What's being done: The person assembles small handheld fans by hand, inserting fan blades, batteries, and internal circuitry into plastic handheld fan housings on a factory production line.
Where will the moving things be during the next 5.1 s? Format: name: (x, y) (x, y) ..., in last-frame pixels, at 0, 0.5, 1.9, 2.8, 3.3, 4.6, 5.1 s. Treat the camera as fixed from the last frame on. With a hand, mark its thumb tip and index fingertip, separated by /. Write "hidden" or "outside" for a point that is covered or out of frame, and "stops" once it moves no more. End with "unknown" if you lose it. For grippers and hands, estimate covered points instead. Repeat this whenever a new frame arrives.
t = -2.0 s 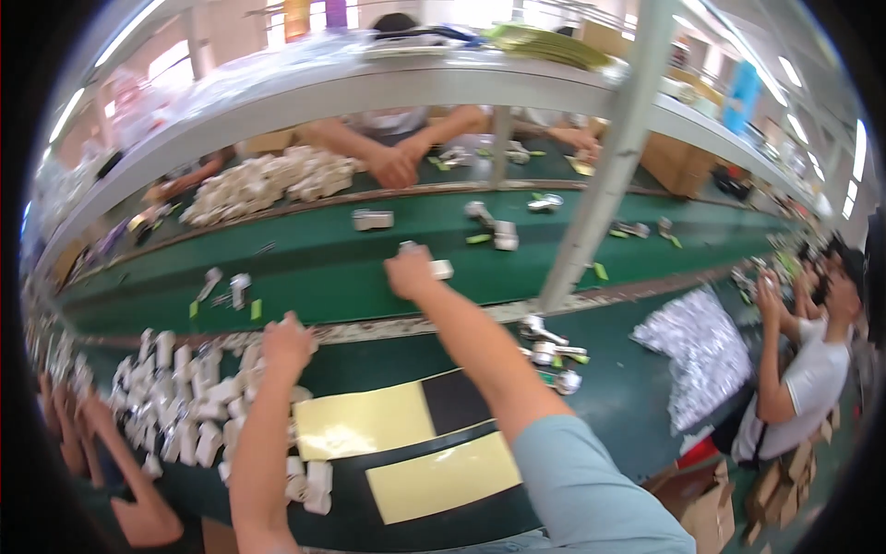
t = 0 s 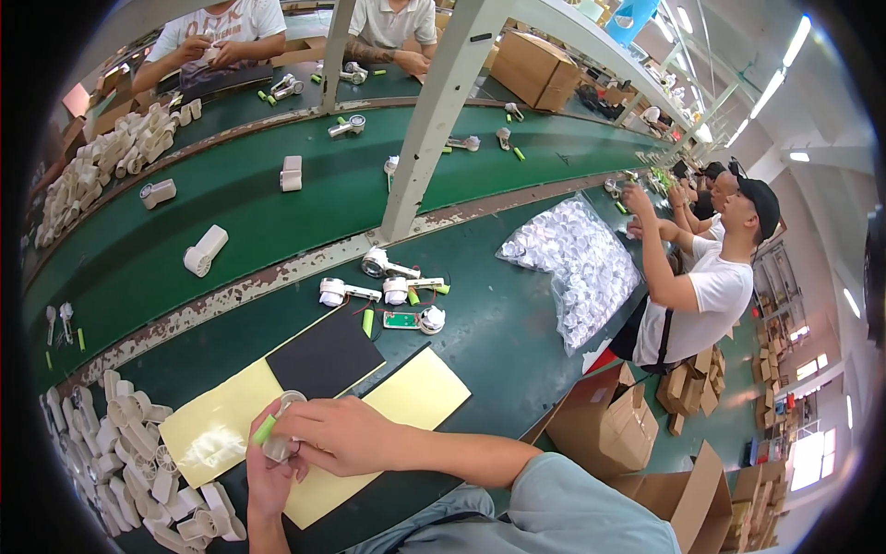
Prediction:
white plastic fan housing: (281, 432) (287, 450) (300, 452) (282, 424) (286, 424) (285, 417) (299, 411)
fan motor assembly with green battery: (274, 428) (306, 444) (318, 437) (321, 427) (323, 432) (320, 419) (328, 418)
left hand: (260, 428)/(275, 403) (264, 441)/(285, 423) (311, 458)/(313, 432) (288, 433)/(284, 404) (289, 431)/(286, 403) (290, 426)/(282, 398) (295, 428)/(292, 396)
right hand: (301, 444)/(291, 434) (320, 446)/(306, 445) (316, 451)/(308, 428) (285, 512)/(273, 487) (279, 511)/(271, 489) (344, 474)/(324, 460) (356, 473)/(333, 464)

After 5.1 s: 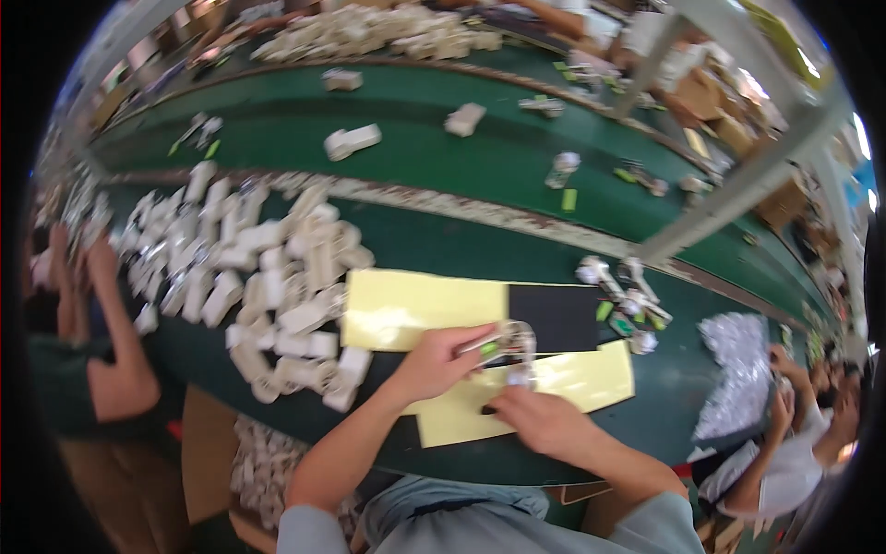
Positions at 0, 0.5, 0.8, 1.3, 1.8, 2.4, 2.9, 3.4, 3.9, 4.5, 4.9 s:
white plastic fan housing: (496, 342) (489, 343) (486, 345) (483, 344) (487, 340) (510, 341) (499, 364) (497, 367) (496, 359) (494, 361) (515, 364)
fan motor assembly with green battery: (518, 363) (510, 373) (510, 379) (504, 388) (505, 381) (524, 372) (510, 345) (508, 340) (497, 350) (502, 355) (525, 375)
left hand: (481, 353)/(497, 326) (466, 363)/(499, 329) (465, 364)/(498, 329) (466, 359)/(498, 327) (469, 354)/(495, 325) (479, 353)/(506, 320) (483, 359)/(511, 349) (498, 372)/(513, 343) (506, 373)/(510, 347) (509, 376)/(510, 341) (514, 390)/(520, 340)
right hand: (508, 422)/(499, 403) (510, 363)/(495, 347) (500, 362)/(493, 350) (495, 357)/(491, 347) (503, 361)/(504, 331) (504, 385)/(533, 351) (527, 364)/(526, 336) (526, 355)/(525, 326) (519, 366)/(515, 341) (519, 368)/(517, 347) (547, 348)/(534, 331)

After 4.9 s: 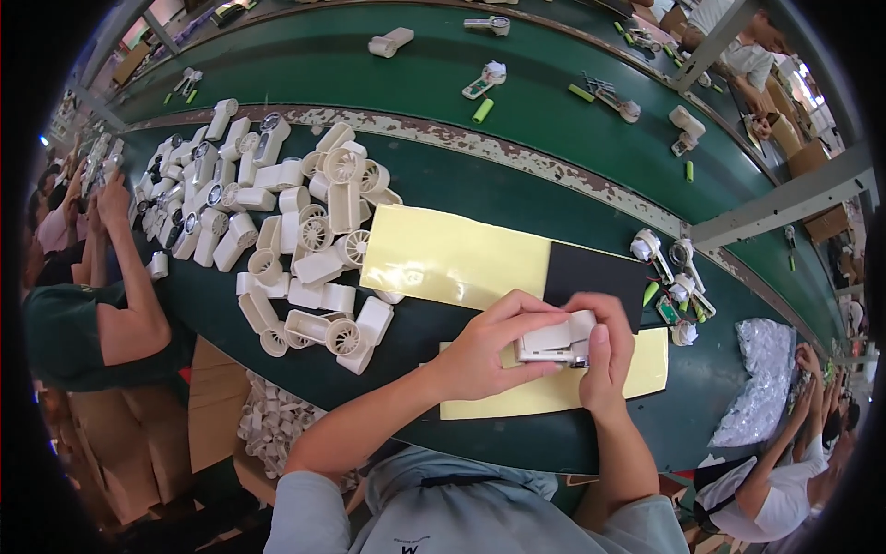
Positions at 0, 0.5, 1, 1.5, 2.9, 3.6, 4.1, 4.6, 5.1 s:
white plastic fan housing: (556, 341) (583, 359) (578, 365) (598, 363) (636, 375) (550, 325) (466, 71) stops
fan motor assembly with green battery: (565, 355) (583, 372) (580, 374) (594, 350) (640, 360) (550, 325) (464, 77) stops
white plastic fan housing: (367, 334) (367, 334) (367, 334) (367, 334) (367, 334) (367, 334) (367, 334) (369, 323) (390, 324)
fan motor assembly with green battery: (684, 143) (684, 143) (684, 143) (684, 143) (684, 143) (684, 143) (684, 143) (594, 93) (603, 83)
left hand: (550, 370)/(565, 314) (553, 389)/(560, 342) (561, 384)/(558, 349) (565, 385)/(560, 357) (550, 392)/(563, 350) (532, 323)/(525, 301) (524, 318)/(523, 286) (391, 340)/(360, 307) (406, 336)/(398, 306)
right hand: (594, 328)/(582, 307) (615, 334)/(586, 336) (598, 331)/(574, 334) (605, 356)/(584, 345) (625, 380)/(585, 355) (558, 314)/(559, 277) (575, 124)/(576, 107) (591, 118)/(587, 98) (588, 123)/(581, 90)

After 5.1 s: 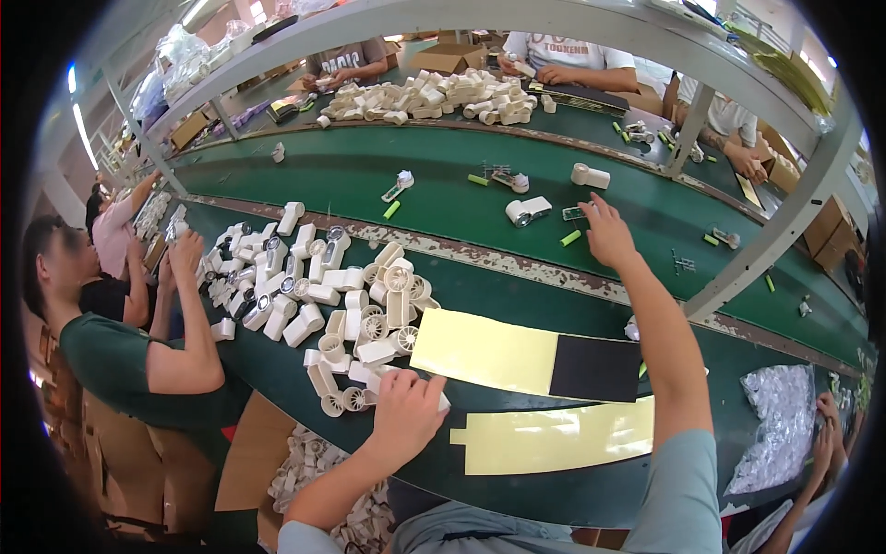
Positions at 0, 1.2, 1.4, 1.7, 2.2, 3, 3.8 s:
white plastic fan housing: (432, 399) (544, 405) (548, 406) (550, 403) (554, 400) (553, 425) (549, 399)
fan motor assembly with green battery: (577, 213) (557, 387) (562, 394) (578, 394) (584, 394) (585, 399) (554, 372)
left hand: (444, 409)/(439, 385) (540, 385)/(570, 383) (537, 385)/(567, 388) (526, 378)/(557, 394) (534, 393)/(551, 394) (549, 437)/(564, 410) (541, 407)/(555, 387)
right hand: (595, 231)/(586, 203) (572, 399)/(576, 374) (583, 403)/(586, 378) (589, 408)/(595, 382) (589, 413)/(594, 388) (592, 419)/(593, 397) (560, 428)/(562, 415)

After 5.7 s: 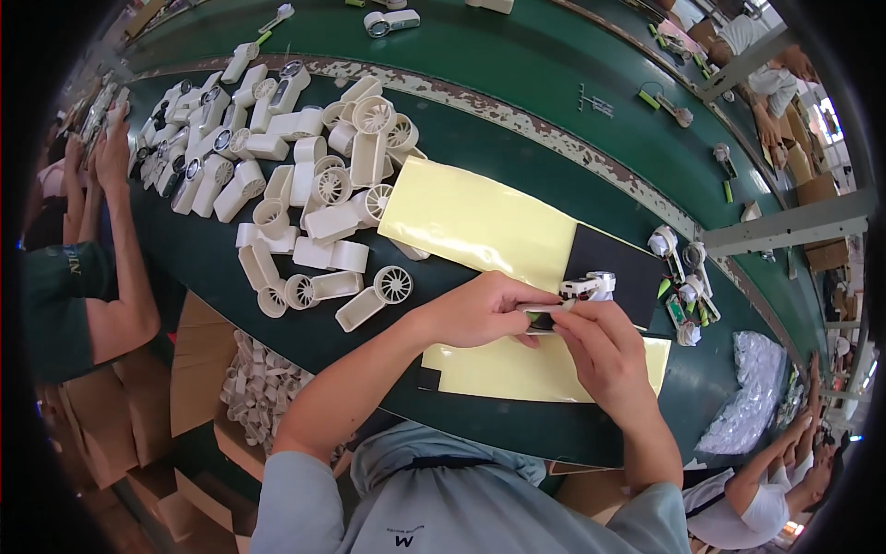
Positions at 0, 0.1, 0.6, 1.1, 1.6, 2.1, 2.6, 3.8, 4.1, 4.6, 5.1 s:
white plastic fan housing: (544, 317) (544, 317) (536, 310) (552, 309) (552, 328) (555, 313) (551, 314) (549, 315) (565, 338) (559, 336) (565, 359)
fan motor assembly with green battery: (588, 287) (587, 287) (582, 285) (581, 281) (560, 300) (566, 298) (559, 299) (557, 313) (565, 354) (570, 351) (562, 343)
left hand: (523, 321)/(562, 297) (522, 322)/(562, 299) (534, 317)/(555, 301) (543, 319)/(563, 300) (539, 324)/(559, 307) (558, 335)/(561, 314) (559, 331)/(554, 307) (550, 331)/(558, 299) (562, 364)/(574, 320) (568, 350)/(556, 336) (568, 381)/(575, 334)
right hand: (565, 335)/(563, 315) (565, 336)/(563, 316) (557, 329)/(553, 314) (608, 302)/(613, 262) (589, 290)/(553, 277) (588, 302)/(594, 282) (576, 314)/(583, 288) (585, 321)/(587, 299) (618, 311)/(590, 316) (624, 317)/(590, 307) (618, 344)/(597, 334)

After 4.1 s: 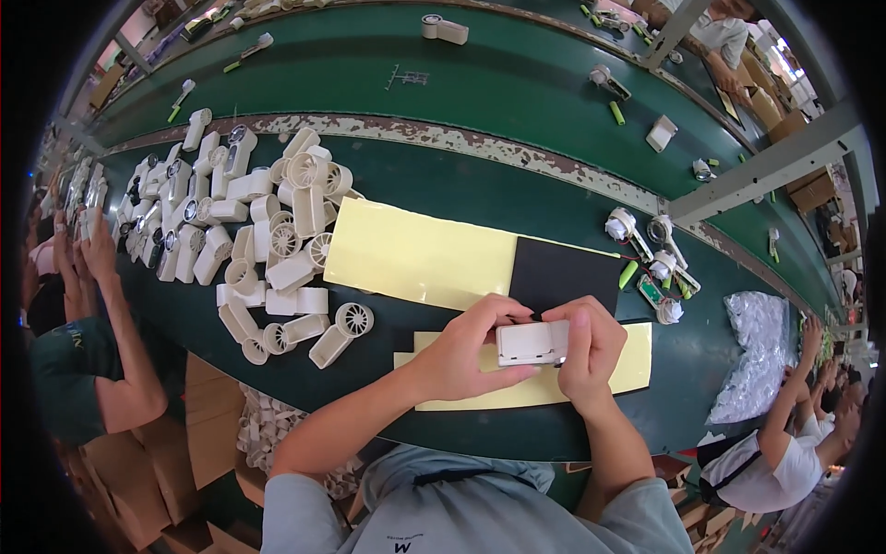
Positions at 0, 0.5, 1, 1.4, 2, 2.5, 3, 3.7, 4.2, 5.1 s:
white plastic fan housing: (534, 342) (529, 341) (536, 360) (532, 371) (523, 344) (524, 340) (523, 339) (536, 305) (488, 82) (488, 82)
fan motor assembly with green battery: (539, 357) (544, 354) (532, 347) (537, 358) (533, 351) (539, 357) (538, 352) (547, 323) (498, 95) (498, 95)
white plastic fan housing: (341, 334) (341, 334) (341, 334) (341, 334) (341, 334) (341, 334) (341, 334) (349, 339) (355, 343) (495, 324)
fan motor assembly with green battery: (703, 169) (703, 169) (703, 169) (703, 169) (703, 169) (703, 169) (703, 169) (703, 169) (703, 169) (534, 341)
left hand: (531, 369)/(534, 325) (532, 355)/(521, 342) (538, 385)/(538, 338) (532, 391)/(538, 348) (515, 352)/(536, 336) (517, 366)/(530, 318) (514, 358)/(528, 327) (399, 337)/(383, 302) (375, 357)/(349, 332) (496, 278)/(546, 281)
right hand: (577, 308)/(551, 317) (583, 313)/(549, 308) (577, 342)/(557, 335) (577, 346)/(552, 342) (582, 312)/(540, 305) (586, 337)/(548, 311) (588, 329)/(545, 307) (576, 299)/(560, 265) (612, 121)/(616, 96) (545, 331)/(572, 268)

